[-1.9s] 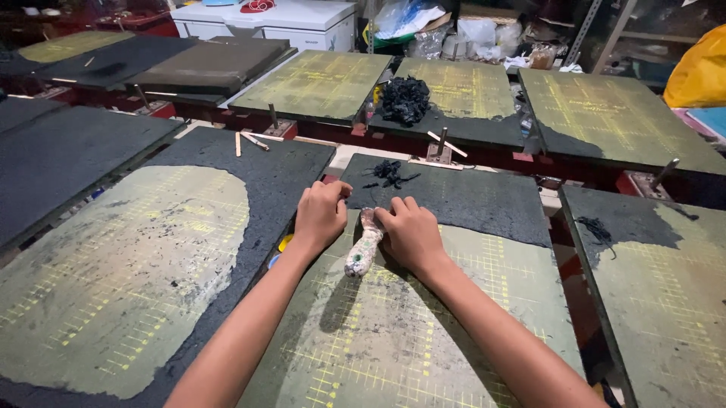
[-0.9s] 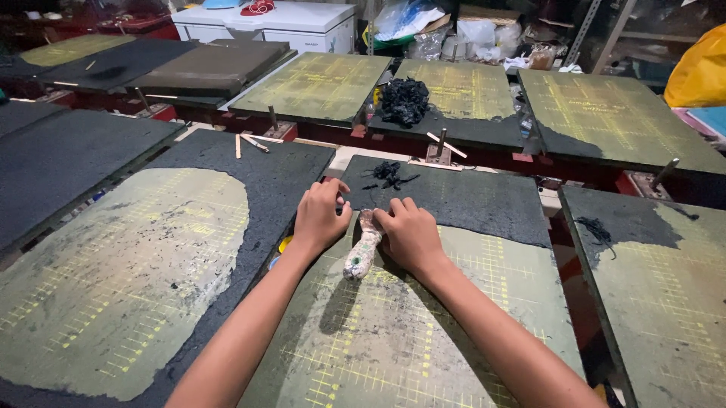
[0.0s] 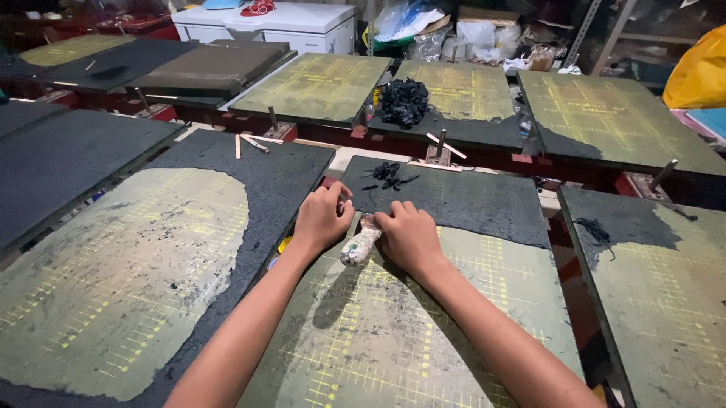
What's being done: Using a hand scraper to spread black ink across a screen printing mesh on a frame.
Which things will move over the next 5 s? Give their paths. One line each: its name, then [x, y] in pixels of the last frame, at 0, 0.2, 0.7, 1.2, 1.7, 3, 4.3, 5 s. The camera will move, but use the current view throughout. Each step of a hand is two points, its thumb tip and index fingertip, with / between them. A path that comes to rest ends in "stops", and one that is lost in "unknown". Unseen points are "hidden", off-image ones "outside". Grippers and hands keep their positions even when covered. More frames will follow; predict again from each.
hand scraper with white wrapped handle: [363, 240] [366, 235] [394, 190] [359, 224] [385, 214] [393, 228] [469, 231] [485, 261]
left hand: [349, 206]/[347, 200] [349, 206]/[349, 197] [344, 207]/[349, 196] [338, 202]/[342, 191] [346, 206]/[348, 196] [397, 238]/[413, 230] [458, 249]/[459, 233] [478, 262]/[497, 245]
right hand: [387, 235]/[381, 223] [387, 235]/[382, 222] [395, 223]/[399, 218] [377, 231]/[377, 226] [406, 234]/[416, 233] [418, 226]/[418, 208] [481, 246]/[488, 244] [497, 249]/[496, 241]

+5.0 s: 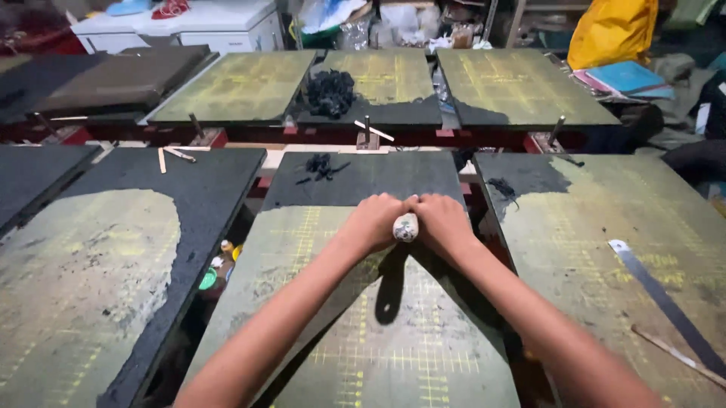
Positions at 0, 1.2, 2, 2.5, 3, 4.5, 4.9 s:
hand scraper with white wrapped handle: [406, 226] [440, 220] [460, 210] [456, 212] [472, 199] [457, 221] [441, 220]
left hand: [398, 227]/[412, 210] [427, 223]/[438, 211] [444, 221]/[441, 216] [444, 225]/[440, 214] [453, 216]/[453, 211] [442, 226]/[443, 217] [426, 225]/[422, 217]
right hand: [415, 213]/[415, 206] [441, 213]/[441, 204] [465, 216]/[468, 216] [468, 221]/[472, 218] [472, 221]/[481, 214] [466, 221]/[461, 220] [448, 218]/[452, 220]

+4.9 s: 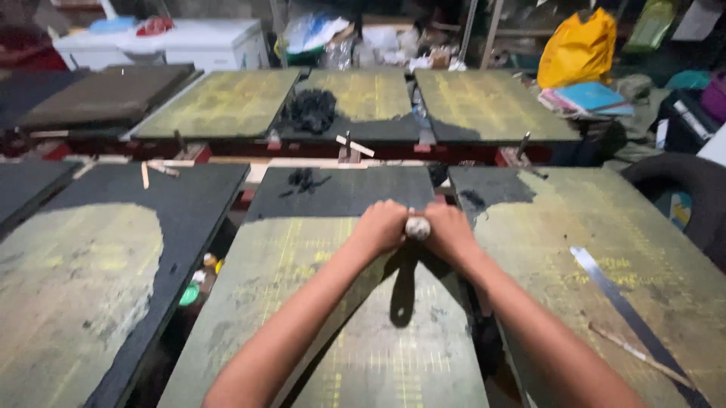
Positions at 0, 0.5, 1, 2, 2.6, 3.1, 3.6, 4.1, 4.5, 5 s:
hand scraper with white wrapped handle: [416, 227] [404, 221] [398, 239] [381, 263] [386, 266] [401, 281] [400, 247] [416, 236] [429, 283] [435, 260]
left hand: [402, 232]/[398, 224] [390, 223]/[391, 219] [388, 234]/[389, 232] [376, 238]/[381, 226] [379, 239]/[382, 231] [394, 254]/[395, 252] [393, 226]/[394, 229] [401, 224]/[400, 228] [418, 253]/[420, 253] [425, 233]/[426, 231]
right hand: [423, 225]/[426, 227] [408, 223]/[411, 224] [408, 234]/[407, 233] [393, 234]/[390, 230] [394, 236]/[390, 233] [409, 246]/[404, 244] [412, 231]/[410, 230] [431, 229]/[428, 227] [437, 249]/[434, 256] [441, 223]/[437, 230]

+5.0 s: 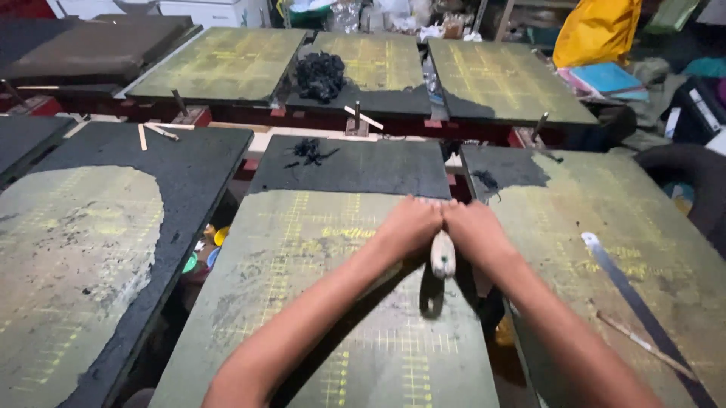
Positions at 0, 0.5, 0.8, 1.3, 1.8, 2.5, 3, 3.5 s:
hand scraper with white wrapped handle: [442, 248] [461, 237] [458, 265] [443, 252] [395, 217] [341, 243] [303, 225] [278, 238]
left hand: [434, 220]/[435, 218] [447, 226]/[447, 215] [442, 234]/[445, 228] [427, 233]/[431, 231] [381, 209]/[383, 212] [334, 217]/[335, 217] [295, 207]/[296, 211] [272, 216]/[279, 214]
right hand: [451, 211]/[446, 217] [460, 211]/[461, 213] [460, 229]/[452, 225] [454, 231]/[454, 240] [410, 215]/[406, 212] [354, 215]/[352, 223] [322, 209]/[321, 215] [292, 211]/[283, 216]

